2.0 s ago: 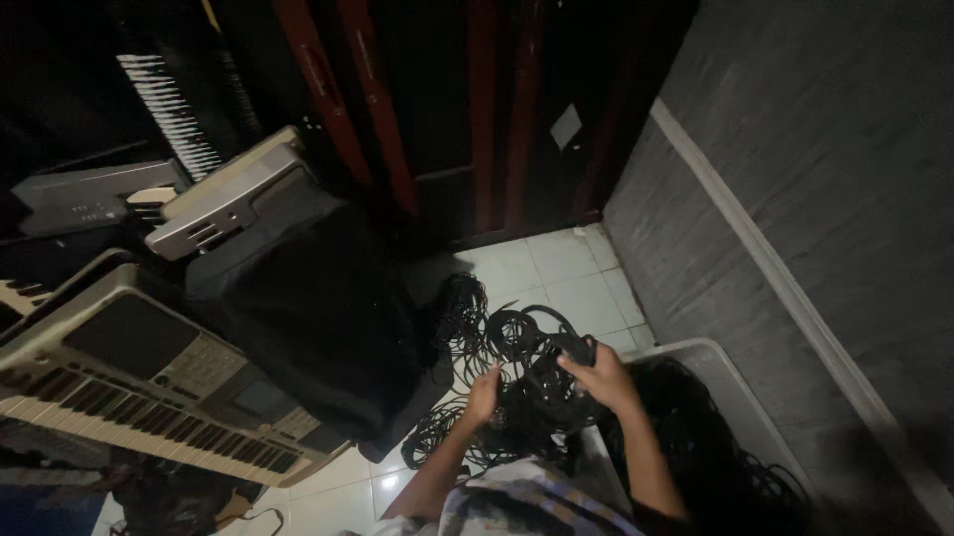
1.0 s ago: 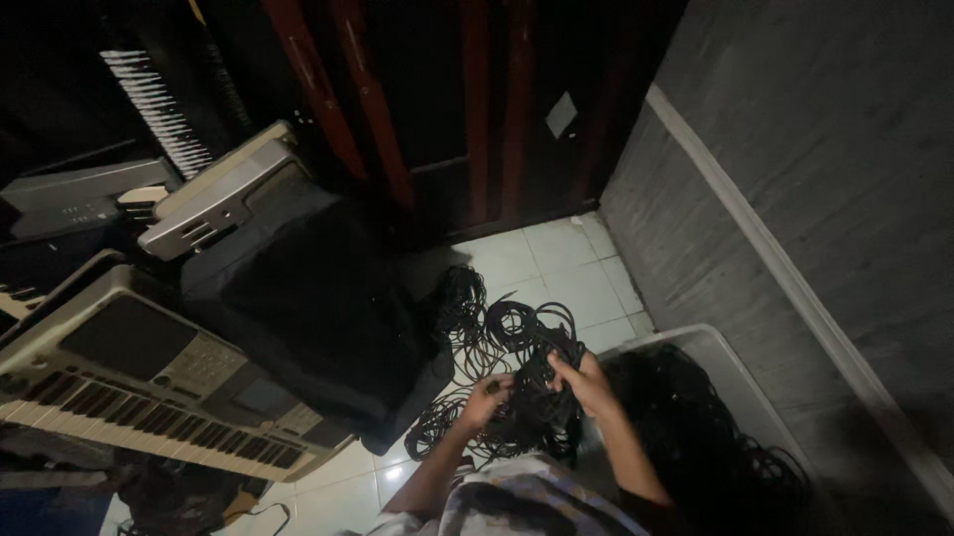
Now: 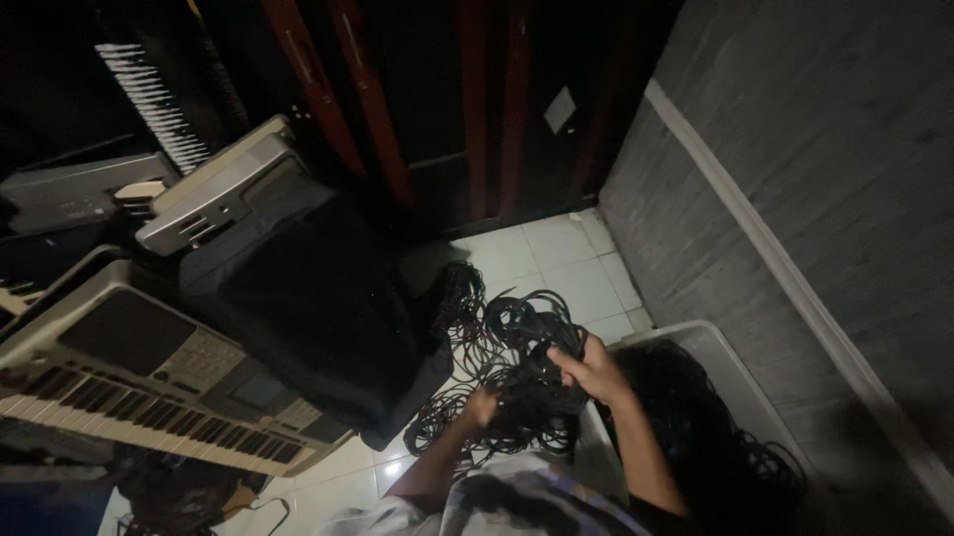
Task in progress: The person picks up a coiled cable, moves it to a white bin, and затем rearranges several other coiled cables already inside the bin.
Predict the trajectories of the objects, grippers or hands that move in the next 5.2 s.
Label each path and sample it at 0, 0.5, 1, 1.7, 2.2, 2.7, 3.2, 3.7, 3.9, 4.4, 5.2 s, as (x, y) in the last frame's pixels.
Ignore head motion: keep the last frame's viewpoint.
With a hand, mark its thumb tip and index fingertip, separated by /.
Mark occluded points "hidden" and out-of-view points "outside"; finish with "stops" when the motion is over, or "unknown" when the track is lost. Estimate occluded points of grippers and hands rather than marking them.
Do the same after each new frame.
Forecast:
bundle of coiled black cables: (537, 369) (538, 381) (523, 383) (537, 395) (535, 384) (532, 360) (550, 352) (554, 368) (555, 371) (534, 353) (542, 355)
left hand: (505, 393)/(498, 389) (518, 371)/(517, 370) (510, 358)/(525, 358) (537, 391)/(540, 383) (512, 383)/(514, 365) (527, 393)/(512, 362) (520, 436)/(514, 400) (500, 400)/(512, 379) (505, 384)/(509, 362) (499, 329)/(490, 327) (549, 391)/(540, 335)
right hand: (550, 352)/(558, 353) (548, 353)/(562, 346) (540, 354)/(532, 371) (540, 361)/(534, 363) (542, 361)/(543, 368) (557, 351)/(548, 345) (584, 329)/(585, 334) (580, 352)/(583, 350) (580, 354)/(583, 352) (559, 350)/(554, 345) (547, 344)/(544, 336)

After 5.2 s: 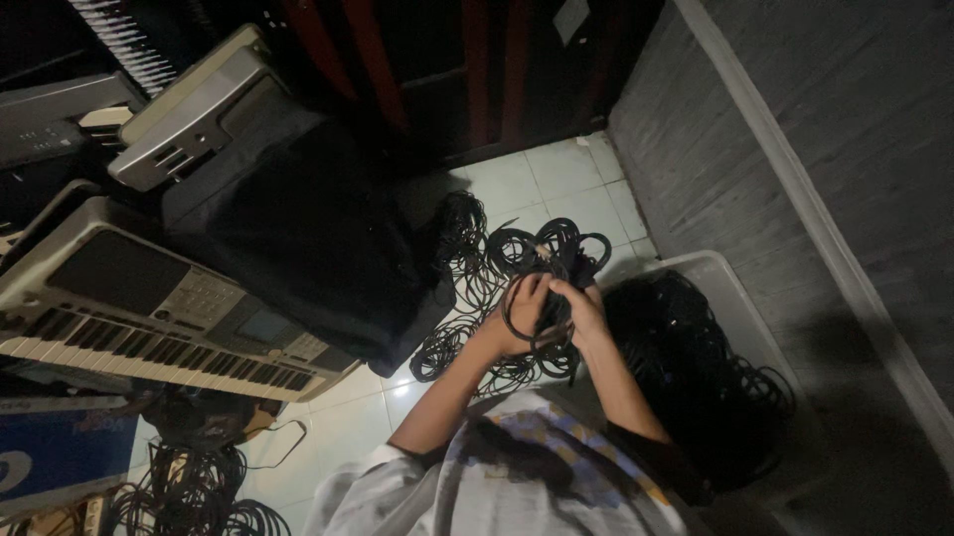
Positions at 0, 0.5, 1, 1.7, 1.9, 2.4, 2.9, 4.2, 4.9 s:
bundle of coiled black cables: (549, 295) (553, 299) (547, 294) (543, 300) (543, 301) (553, 293) (569, 277) (551, 253) (558, 265)
left hand: (554, 331)/(548, 274) (482, 280)/(500, 272) (530, 287)/(529, 261) (513, 296)/(526, 304) (525, 306)/(538, 315) (518, 306)/(516, 329) (468, 270)/(489, 291) (602, 368)/(558, 269) (487, 280)/(486, 269)
right hand: (555, 284)/(551, 274) (566, 287)/(563, 281) (538, 310)/(537, 283) (582, 308)/(566, 295) (584, 310)/(563, 297) (608, 298)/(591, 292) (600, 281)/(600, 265) (571, 274)/(554, 273) (592, 279)/(581, 268)

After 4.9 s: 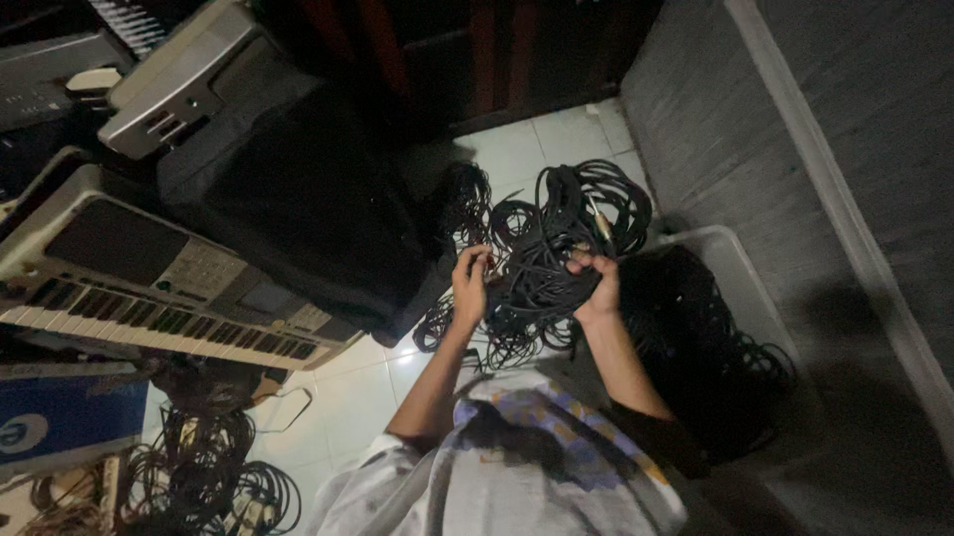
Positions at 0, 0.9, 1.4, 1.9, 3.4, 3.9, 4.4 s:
bundle of coiled black cables: (563, 247) (570, 249) (589, 241) (559, 254) (543, 273) (540, 264) (542, 262)
left hand: (491, 262)/(489, 251) (509, 309)/(500, 282) (494, 309)/(488, 297) (483, 273)/(482, 261) (578, 311)/(569, 266) (488, 235)/(468, 225) (483, 237)/(443, 215)
right hand: (599, 262)/(588, 250) (623, 270)/(608, 276) (640, 260)/(626, 265) (591, 275)/(581, 262) (591, 277)/(570, 263) (610, 276)/(575, 257) (616, 277)/(574, 255)

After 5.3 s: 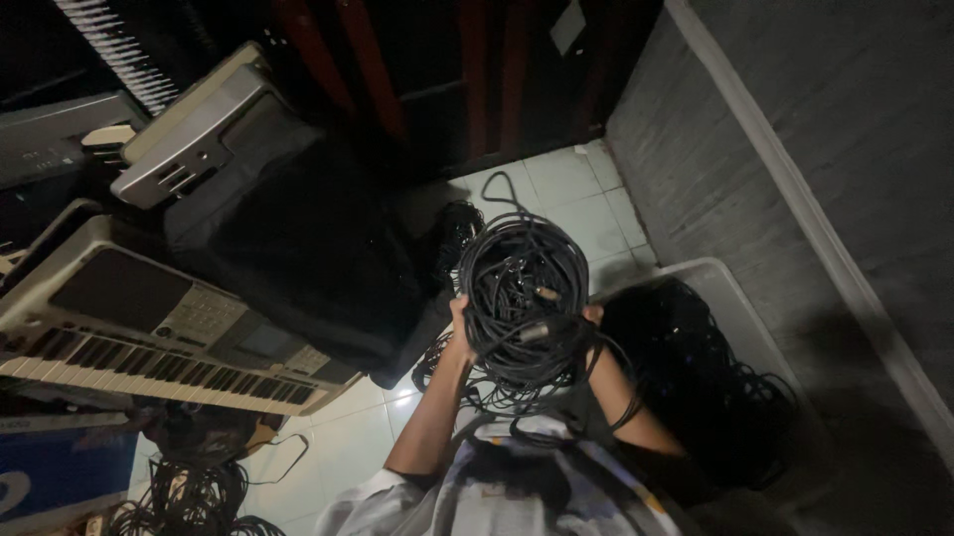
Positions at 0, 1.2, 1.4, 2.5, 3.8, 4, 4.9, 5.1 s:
bundle of coiled black cables: (525, 301) (568, 393) (587, 420) (731, 494) (766, 379) (742, 379) (726, 376) (725, 377)
left hand: (463, 294)/(497, 289) (520, 381)/(529, 376) (543, 396)/(556, 393) (703, 442)/(715, 464) (739, 342)/(728, 336) (718, 353)/(710, 340) (714, 396)/(724, 361) (714, 397)/(724, 358)
right hand: (588, 309)/(548, 286) (596, 419)/(592, 392) (612, 449)/(606, 428) outside/(749, 514) (796, 410)/(803, 410) (754, 400)/(771, 405) (701, 386)/(743, 390) (699, 389)/(739, 392)

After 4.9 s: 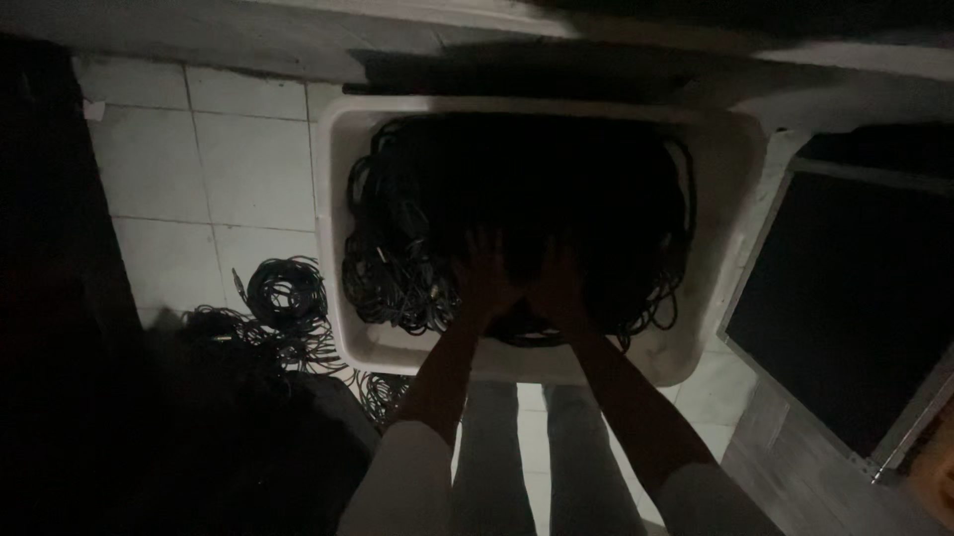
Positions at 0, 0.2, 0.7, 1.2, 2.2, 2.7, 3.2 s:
bundle of coiled black cables: (522, 238) (522, 239) (557, 236) (596, 251) (581, 238) (556, 265) (556, 265)
left hand: (538, 282)/(499, 228) (540, 282)/(495, 227) (533, 256)/(518, 233) (614, 276)/(602, 225) (596, 282)/(586, 239) (628, 329)/(615, 292) (582, 452)/(576, 382)
right hand: (520, 273)/(550, 230) (522, 277)/(550, 230) (562, 263)/(575, 239) (619, 275)/(649, 248) (591, 268)/(612, 251) (624, 333)/(662, 289) (694, 400)/(751, 301)

